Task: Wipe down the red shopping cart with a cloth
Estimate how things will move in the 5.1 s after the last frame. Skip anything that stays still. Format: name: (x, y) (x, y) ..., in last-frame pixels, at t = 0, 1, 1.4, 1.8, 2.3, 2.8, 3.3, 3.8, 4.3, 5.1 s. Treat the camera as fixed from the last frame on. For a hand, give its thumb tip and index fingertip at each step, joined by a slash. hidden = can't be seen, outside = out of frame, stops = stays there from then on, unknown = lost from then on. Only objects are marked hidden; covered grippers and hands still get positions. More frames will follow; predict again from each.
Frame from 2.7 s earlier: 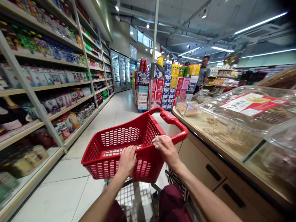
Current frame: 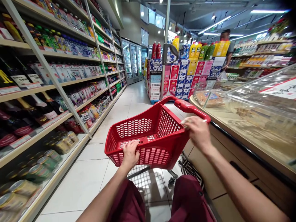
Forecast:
small white cloth: (187, 123) (149, 140) (131, 145) (134, 146) (109, 150) (133, 145) (122, 145) (120, 143) (147, 139) (154, 137)
left hand: (136, 152)/(140, 145) (137, 154)/(142, 145) (116, 159)/(119, 148) (128, 153)/(130, 145) (112, 153)/(114, 147) (124, 152)/(127, 145) (120, 151)/(123, 145) (120, 149)/(122, 143) (140, 145)/(143, 139) (150, 141)/(153, 137)
right hand: (187, 127)/(181, 126) (153, 144)/(149, 142) (135, 154)/(128, 147) (158, 142)/(153, 135) (156, 147)/(150, 142) (159, 145)/(154, 138) (161, 144)/(156, 136) (163, 142)/(158, 133) (172, 137)/(166, 127) (171, 139)/(165, 129)

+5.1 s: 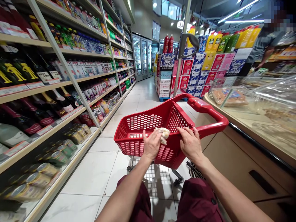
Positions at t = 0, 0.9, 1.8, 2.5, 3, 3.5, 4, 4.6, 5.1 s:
small white cloth: (163, 134) (184, 126) (210, 116) (220, 114) (186, 126) (195, 128) (205, 130) (171, 152) (157, 153)
red shopping cart: (160, 132) (158, 131) (157, 128) (157, 129) (157, 131) (159, 136) (158, 138) (157, 140) (158, 144)
left hand: (159, 139)/(162, 134) (152, 144)/(154, 133) (152, 144)/(154, 133) (152, 145)/(155, 133) (152, 147)/(155, 134) (154, 150)/(156, 137) (151, 151)/(153, 138) (149, 154)/(152, 139) (156, 159)/(156, 148)
right hand: (182, 138)/(176, 127) (186, 129)/(185, 124) (207, 120)/(200, 119) (208, 121)/(202, 118) (192, 134)/(183, 128) unknown

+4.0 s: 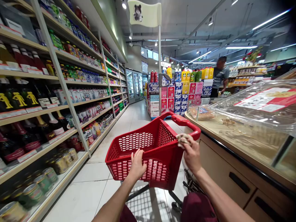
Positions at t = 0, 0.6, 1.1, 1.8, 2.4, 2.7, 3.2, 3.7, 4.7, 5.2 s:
small white cloth: (184, 139) (160, 162) (148, 163) (115, 181) (121, 180) (127, 170) (126, 175) (133, 167) (154, 147) (163, 169)
left hand: (143, 165)/(145, 152) (141, 168)/(144, 153) (146, 168)/(147, 159) (103, 179)/(103, 176) (108, 176)/(109, 169) (128, 170)/(130, 165) (128, 176)/(130, 177) (127, 172)/(128, 170) (140, 165)/(143, 158) (145, 168)/(148, 159)
right hand: (184, 152)/(180, 147) (163, 163)/(158, 158) (150, 171)/(146, 161) (111, 181)/(108, 184) (121, 178)/(117, 180) (132, 167)/(125, 162) (129, 176)/(124, 168) (134, 174)/(131, 174) (154, 161)/(147, 155) (164, 170)/(158, 167)

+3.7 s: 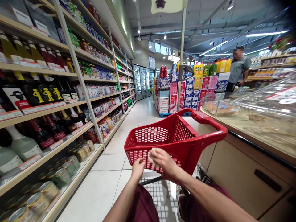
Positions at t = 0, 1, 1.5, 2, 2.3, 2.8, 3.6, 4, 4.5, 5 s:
small white cloth: (153, 156) (174, 137) (185, 158) (222, 125) (222, 126) (190, 143) (155, 141) (130, 150) (143, 163) (159, 142)
red shopping cart: (168, 144) (166, 143) (166, 144) (165, 141) (165, 143) (163, 140) (168, 141) (168, 145) (168, 145) (166, 142)
left hand: (147, 161)/(147, 159) (161, 154)/(162, 148) (165, 157)/(168, 150) (173, 155)/(175, 146) (175, 154)/(178, 145) (165, 144)/(164, 135) (142, 161)/(143, 149) (124, 169)/(124, 158) unknown
right hand: (155, 162)/(151, 162) (175, 151)/(168, 145) (186, 159)/(180, 156) (218, 144)/(210, 137) (219, 140)/(211, 133) (190, 142)/(185, 140) (156, 155)/(152, 153) (131, 161)/(129, 160) (139, 167)/(137, 167) (162, 157)/(158, 156)

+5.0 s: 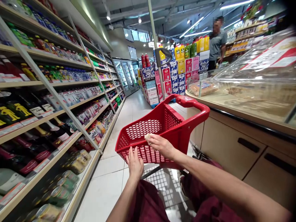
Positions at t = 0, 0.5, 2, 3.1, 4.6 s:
small white cloth: (149, 138) (168, 139) (175, 126) (171, 128) (129, 154)
red shopping cart: (156, 136) (157, 134) (155, 136) (156, 140) (161, 143)
left hand: (139, 158)/(138, 147) (151, 152)/(151, 140) (157, 152)/(156, 137) (162, 161)/(158, 142) (125, 175)/(121, 159)
right hand: (154, 152)/(149, 152) (173, 144)/(167, 144) (185, 126)/(179, 126) (179, 133)/(173, 130) (134, 157)/(129, 155)

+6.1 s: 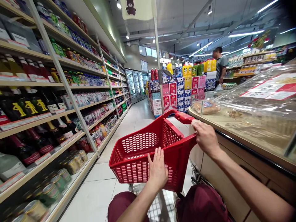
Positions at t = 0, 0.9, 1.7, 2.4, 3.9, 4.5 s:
small white cloth: (194, 125) (167, 151) (126, 161) (139, 157) (148, 152) (141, 156)
left hand: (164, 168)/(163, 150) (172, 158)/(167, 143) (131, 164)/(133, 155) (136, 163)/(140, 155) (145, 158)/(148, 151) (140, 156)/(143, 152)
right hand: (189, 135)/(184, 129) (173, 151)/(165, 143) (166, 154)/(161, 149) (167, 155)/(161, 150) (158, 161)/(154, 151) (168, 150)/(162, 142)

